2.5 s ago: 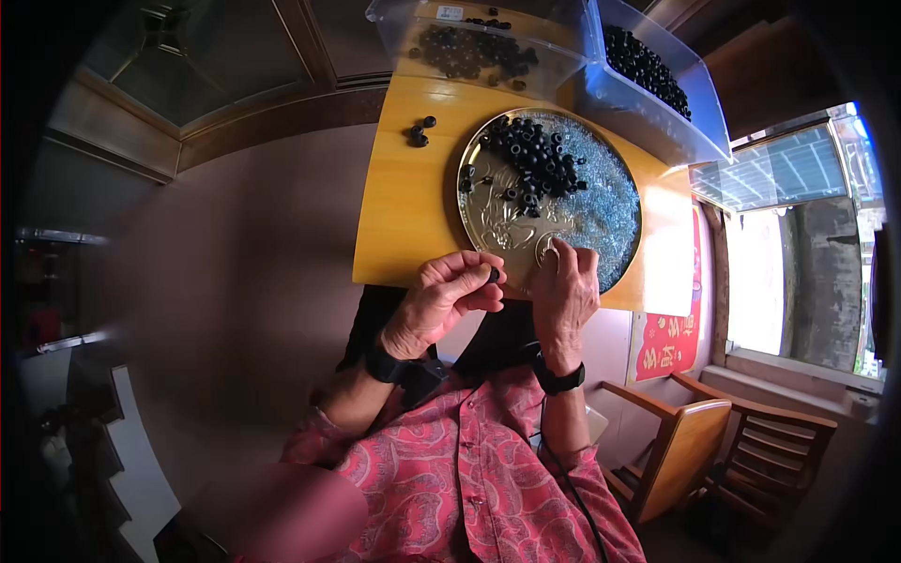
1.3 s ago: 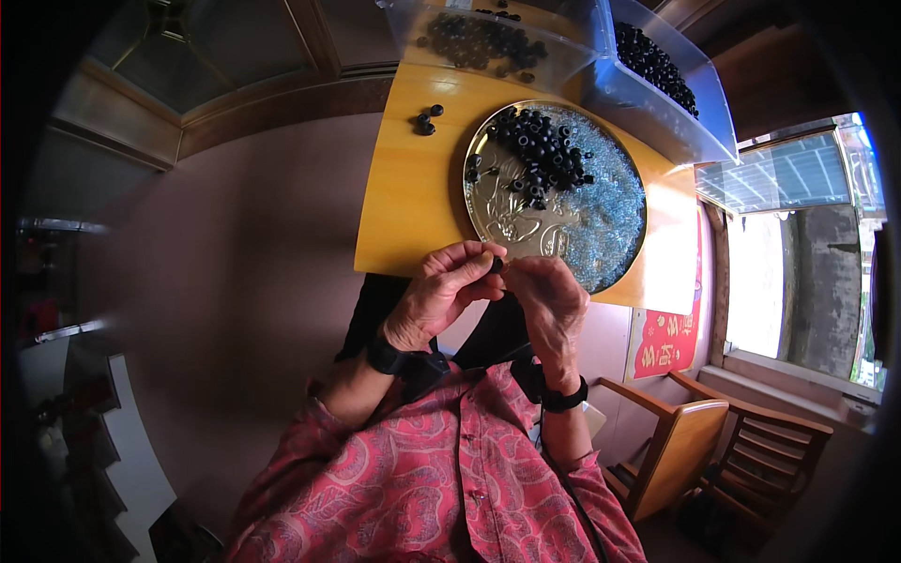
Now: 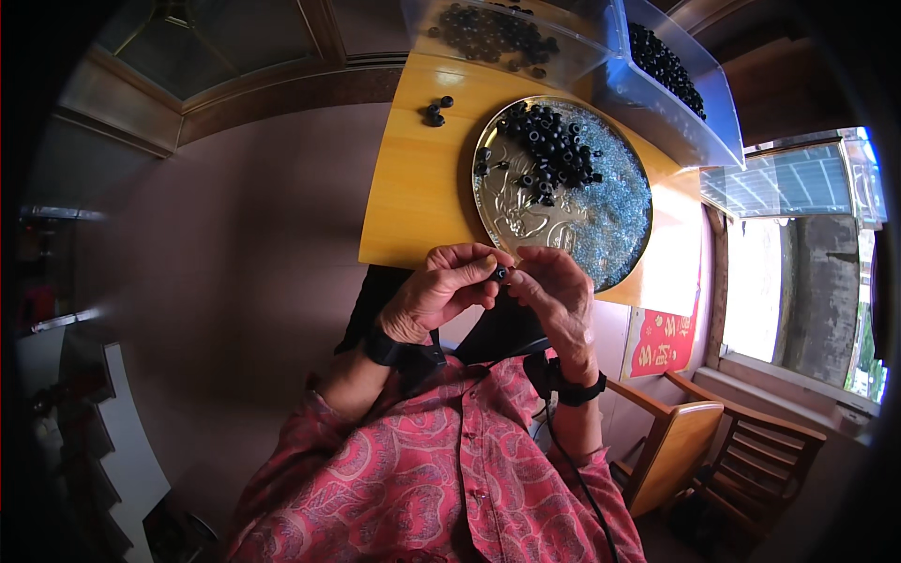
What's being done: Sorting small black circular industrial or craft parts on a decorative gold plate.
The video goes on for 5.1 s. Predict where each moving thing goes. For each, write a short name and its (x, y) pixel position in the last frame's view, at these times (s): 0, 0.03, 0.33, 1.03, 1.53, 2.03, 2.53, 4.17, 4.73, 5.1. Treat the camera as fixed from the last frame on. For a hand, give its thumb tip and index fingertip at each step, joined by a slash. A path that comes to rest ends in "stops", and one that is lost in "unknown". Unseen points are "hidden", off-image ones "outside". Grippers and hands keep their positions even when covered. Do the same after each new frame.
black round cap: (500, 273) (500, 273) (499, 268) (489, 255) (491, 253) hidden hidden (515, 268) stops
small black ring fitting: hidden hidden hidden hidden hidden (529, 240) (534, 249) (531, 271) stops
left hand: (487, 261)/(508, 260) (488, 261)/(508, 260) (491, 259)/(506, 258) (475, 243)/(495, 242) (478, 248)/(497, 238) (501, 253)/(519, 242) (503, 259)/(522, 249) (499, 267)/(520, 251) stops
right hand: (514, 275)/(521, 253) (514, 275)/(520, 254) (510, 268)/(516, 254) (540, 197)/(545, 196) (532, 214)/(540, 209) (538, 245)/(537, 235) (540, 255)/(536, 237) (530, 283)/(539, 268) stops

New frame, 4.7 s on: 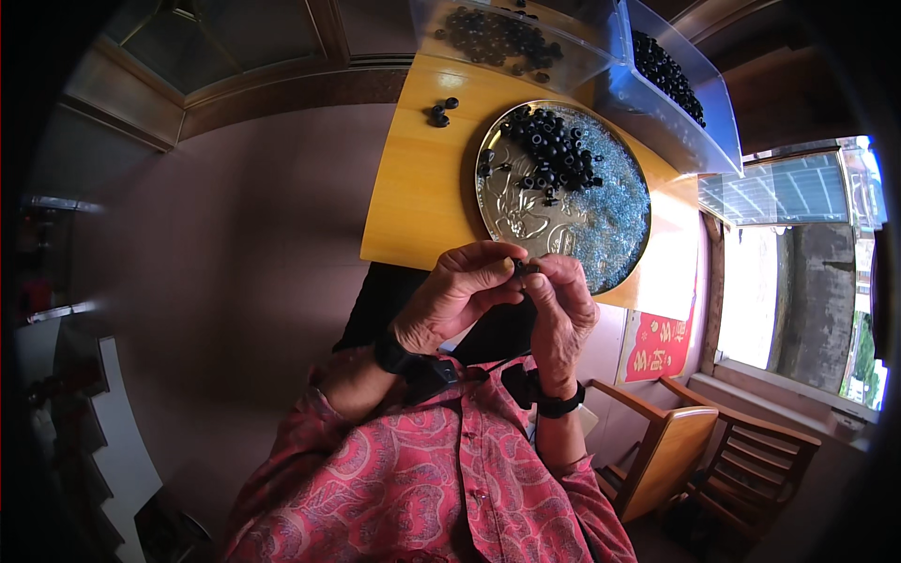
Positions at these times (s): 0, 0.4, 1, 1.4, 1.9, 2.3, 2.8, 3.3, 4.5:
right hand: (531, 279)/(539, 266) (531, 278)/(537, 267) (529, 280)/(537, 268) (534, 282)/(540, 270) (534, 282)/(541, 271) (533, 283)/(539, 272) (529, 285)/(538, 273) (522, 288)/(530, 277) (486, 298)/(521, 244)

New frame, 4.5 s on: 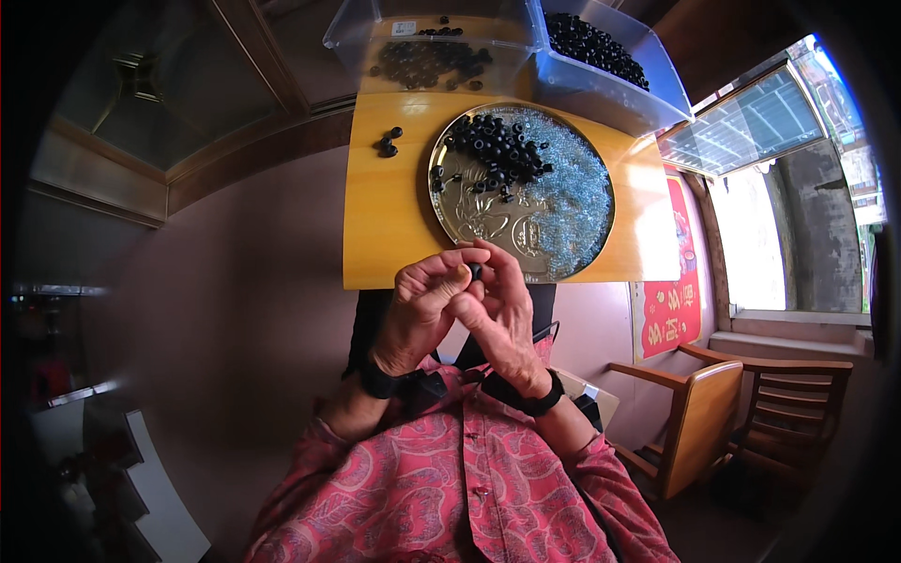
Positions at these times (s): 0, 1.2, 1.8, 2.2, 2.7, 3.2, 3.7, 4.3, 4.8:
left hand: (465, 270)/(483, 255) (455, 257)/(462, 250) (459, 255)/(461, 251) (455, 254)/(460, 252) (455, 253)/(465, 252) (457, 253)/(471, 244) (462, 259)/(479, 243) (468, 269)/(479, 247) (453, 264)/(474, 248)
right hand: (452, 299)/(479, 244) (471, 275)/(486, 247) (469, 273)/(480, 250) (469, 271)/(480, 249) (469, 274)/(479, 250) (473, 276)/(484, 250) (482, 274)/(490, 257) (481, 275)/(489, 264) (435, 285)/(478, 238)

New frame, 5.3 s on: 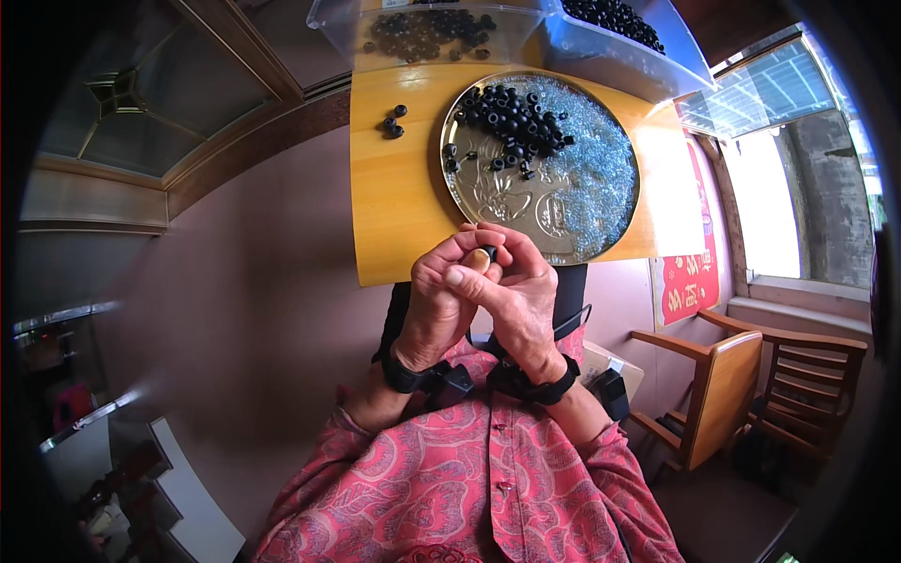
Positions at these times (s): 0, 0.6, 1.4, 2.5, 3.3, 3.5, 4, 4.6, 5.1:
black round cap: (489, 253) (477, 233) hidden hidden hidden hidden hidden hidden hidden
black round cap: (450, 166) (450, 166) (450, 166) (483, 211) (492, 251) stops
left hand: (474, 258)/(501, 243) (457, 219)/(484, 213) (412, 18)/(427, 27) (487, 219)/(483, 205) (486, 248)/(493, 239) stops
right hand: (454, 273)/(485, 227) (473, 265)/(500, 216) (512, 261)/(520, 234) (536, 250)/(540, 236) (571, 238)/(575, 227) (557, 245)/(559, 238) (543, 268)/(544, 259) (552, 257)/(554, 248) (547, 270)/(545, 247)

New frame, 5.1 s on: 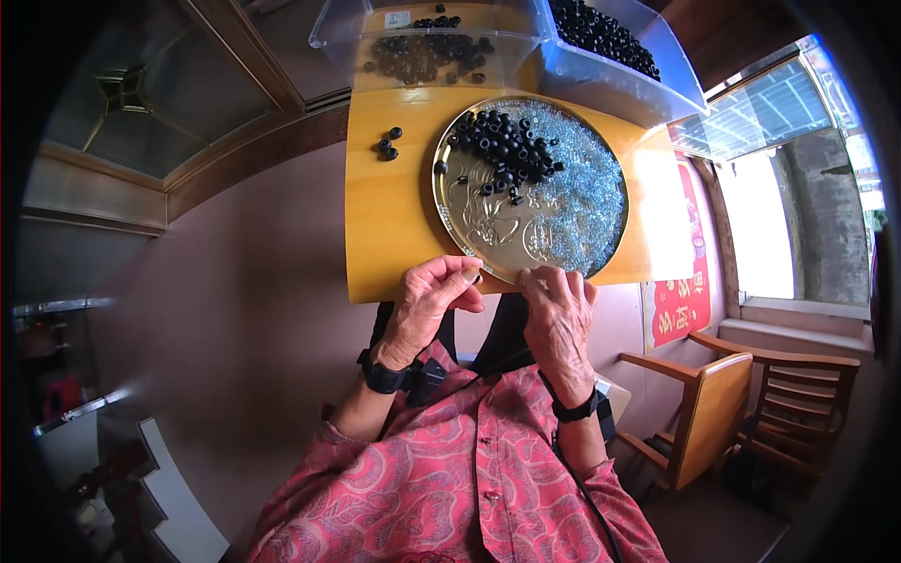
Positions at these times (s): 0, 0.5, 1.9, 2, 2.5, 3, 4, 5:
black round cap: (476, 279) (477, 278) (477, 279) (477, 278) (487, 280) (499, 274) (524, 263) (508, 289)
left hand: (471, 270)/(479, 265) (470, 272)/(479, 267) (468, 271)/(478, 265) (469, 270)/(478, 263) (477, 271)/(485, 266) (505, 264)/(512, 252) (517, 250)/(523, 251) (510, 272)/(517, 276)
right hand: (532, 294)/(530, 272) (530, 290)/(528, 284) (519, 278)/(520, 275) (521, 274)/(521, 266) (530, 265)/(533, 254) (537, 260)/(540, 249) (545, 269)/(555, 253) (517, 289)/(527, 262)

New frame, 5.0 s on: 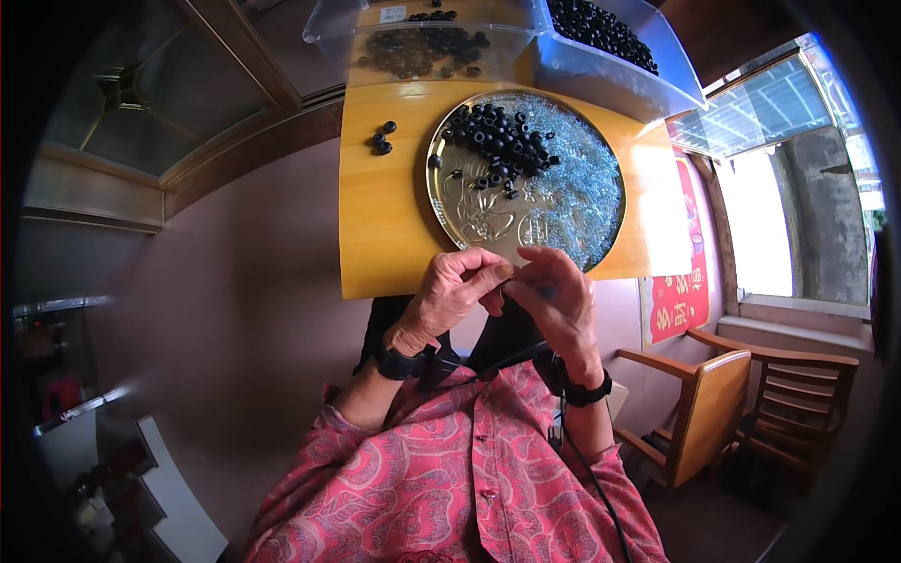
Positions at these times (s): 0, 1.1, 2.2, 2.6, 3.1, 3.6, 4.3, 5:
black round cap: (503, 284) (479, 266) hidden hidden (493, 259) (498, 265) (503, 265) (506, 265)
small black ring fitting: (511, 194) (511, 194) (515, 213) (513, 241) (516, 256) (510, 262) stops
left hand: (505, 267)/(512, 271) (469, 248)/(486, 255) (463, 250)/(477, 238) (467, 248)/(483, 237) (475, 253)/(498, 243) (481, 256)/(501, 244) (486, 257)/(503, 246) (489, 257)/(505, 246)
right hand: (512, 284)/(522, 257) (506, 251)/(508, 238) (522, 218)/(523, 204) (522, 246)/(514, 228) (523, 265)/(524, 251) (511, 274)/(516, 256) stops

